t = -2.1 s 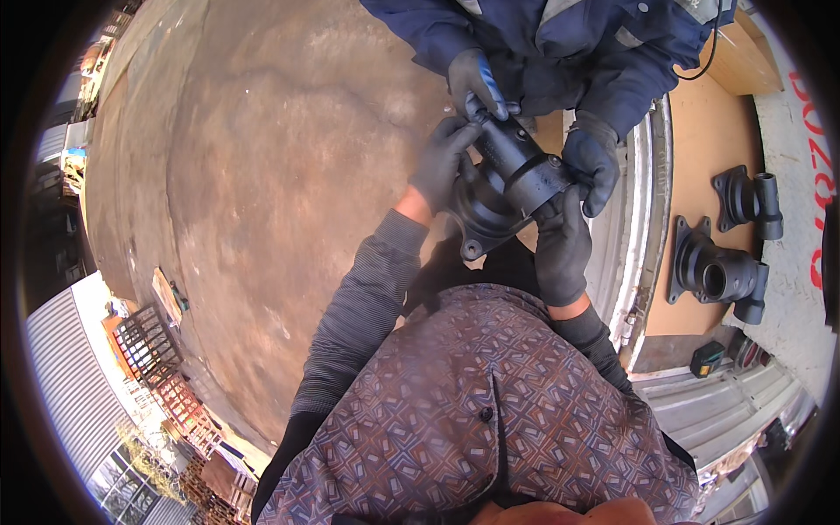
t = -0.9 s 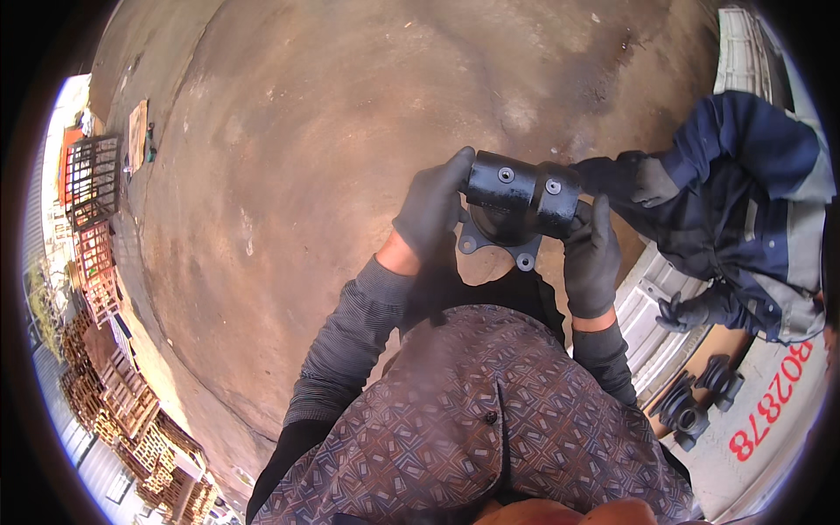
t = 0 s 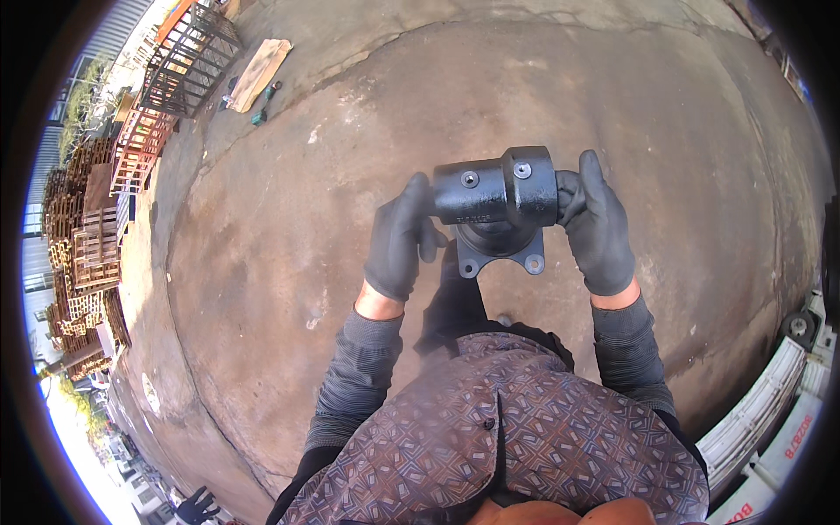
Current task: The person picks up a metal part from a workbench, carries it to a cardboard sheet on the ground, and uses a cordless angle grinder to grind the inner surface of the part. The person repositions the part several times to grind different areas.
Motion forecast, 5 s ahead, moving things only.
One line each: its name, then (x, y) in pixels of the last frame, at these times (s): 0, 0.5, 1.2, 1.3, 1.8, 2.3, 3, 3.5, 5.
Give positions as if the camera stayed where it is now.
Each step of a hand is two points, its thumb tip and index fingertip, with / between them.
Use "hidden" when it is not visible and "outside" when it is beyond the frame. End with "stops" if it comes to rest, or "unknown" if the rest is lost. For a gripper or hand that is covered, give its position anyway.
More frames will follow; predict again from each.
black flanged metal housing: (497, 203) outside outside outside outside outside outside outside outside
left hand: (414, 179)/(444, 200) outside outside outside outside outside outside outside unknown
right hand: (592, 148)/(529, 176) outside outside outside outside outside outside outside unknown

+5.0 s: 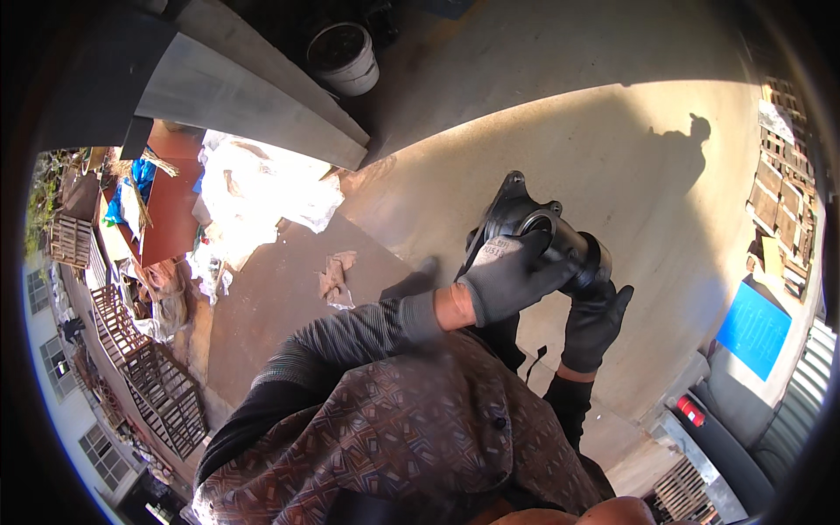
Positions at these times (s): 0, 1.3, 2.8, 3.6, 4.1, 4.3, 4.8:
black flanged metal housing: (545, 239) outside outside outside stops
left hand: (561, 267)/(561, 244) outside outside outside outside outside outside
right hand: (613, 289)/(592, 276) outside outside outside outside outside outside

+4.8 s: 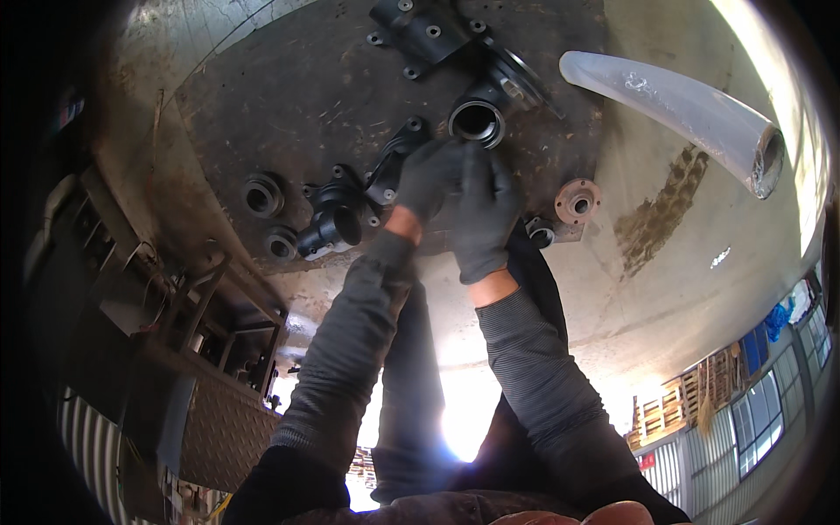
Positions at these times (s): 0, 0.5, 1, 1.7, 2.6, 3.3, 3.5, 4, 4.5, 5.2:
black flanged metal housing: (398, 160) (398, 160) (398, 160) (398, 160) (408, 181) (419, 192) (420, 193) (418, 192) (410, 177) (410, 172)
left hand: (450, 153)/(457, 142) (475, 112)/(484, 108) (480, 90)/(496, 91) (498, 180)/(494, 165) (404, 189)/(391, 167) (461, 226)/(453, 216) (462, 227)/(454, 215) (468, 220)/(458, 213) (421, 176)/(414, 166) (399, 160)/(394, 152)
right hand: (473, 151)/(458, 153) (574, 133)/(544, 127) (573, 129)/(541, 125) (552, 139)/(532, 130) (506, 160)/(482, 154) (474, 179)/(467, 158) (470, 183)/(464, 157) (469, 179)/(462, 157) (465, 172)/(449, 162) (457, 169)/(441, 169)

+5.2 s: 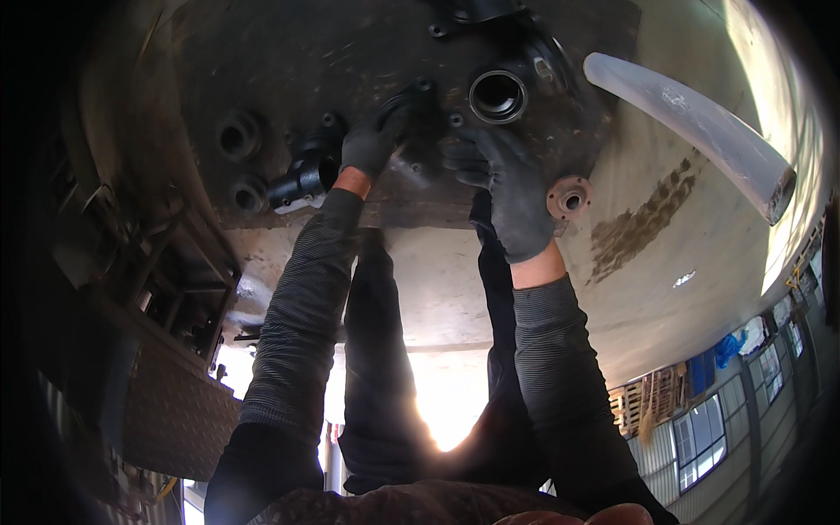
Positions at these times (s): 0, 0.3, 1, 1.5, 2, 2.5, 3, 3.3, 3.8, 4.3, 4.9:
black flanged metal housing: (415, 131) (414, 126) (407, 131) (407, 131) (405, 152) (376, 376) (417, 522) (475, 522) outside (457, 522) (452, 518)
left hand: (404, 116)/(398, 109) (400, 121)/(390, 115) (483, 114)/(486, 102) (376, 127)/(373, 112) (422, 143)/(426, 123) (445, 436)/(430, 406) outside outside/(510, 507) (494, 512)/outside (477, 511)/(443, 519) (440, 504)/(446, 495)
right hand: (487, 131)/(463, 128) (488, 126)/(465, 129) (527, 123)/(496, 113) (514, 130)/(489, 133) (461, 162)/(440, 151) (519, 361)/(483, 338) (529, 484)/(499, 485) (571, 484)/(542, 479) (558, 495)/(555, 487) (498, 511)/(494, 497) (469, 513)/(466, 499)

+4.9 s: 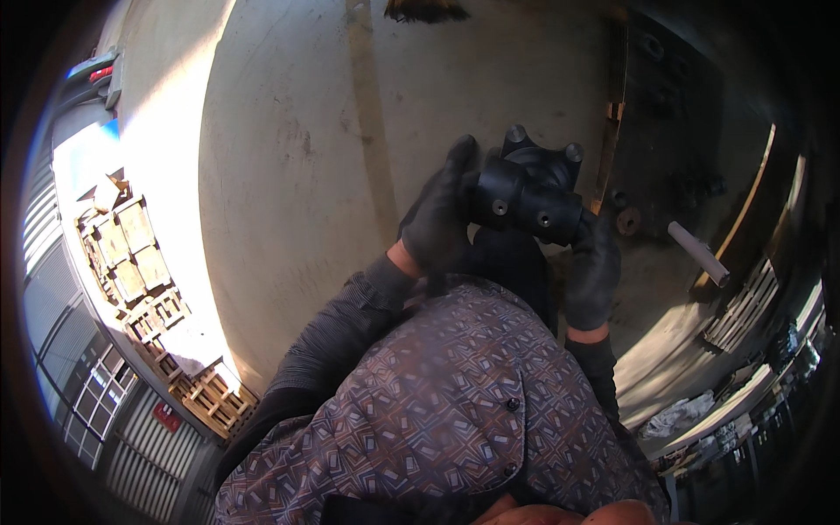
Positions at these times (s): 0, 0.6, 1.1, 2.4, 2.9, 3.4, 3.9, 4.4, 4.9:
black flanged metal housing: (529, 188) (539, 193) (461, 162) (150, 102) (119, 63) hidden hidden hidden hidden
left hand: (459, 142)/(514, 157) (496, 194)/(509, 176) (418, 150)/(472, 163) (127, 130)/(150, 111) (117, 101)/(128, 77) (113, 52)/(122, 31) unknown
right hand: (605, 223)/(569, 205) (598, 217)/(568, 207) (529, 172)/(509, 171) (203, 85)/(200, 97) (148, 26)/(150, 40) unknown

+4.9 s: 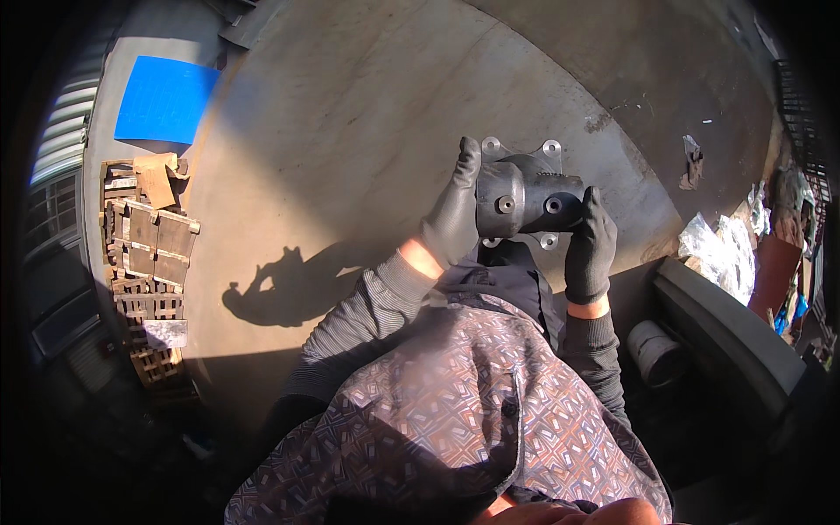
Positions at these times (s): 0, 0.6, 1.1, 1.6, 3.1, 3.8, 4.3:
black flanged metal housing: (525, 196) (615, 53) outside outside hidden hidden hidden
left hand: (461, 136)/(517, 158) (526, 28)/(539, 64) outside unknown
right hand: (580, 213)/(577, 190) (671, 70)/(663, 77) (662, 13)/(661, 9) outside unknown

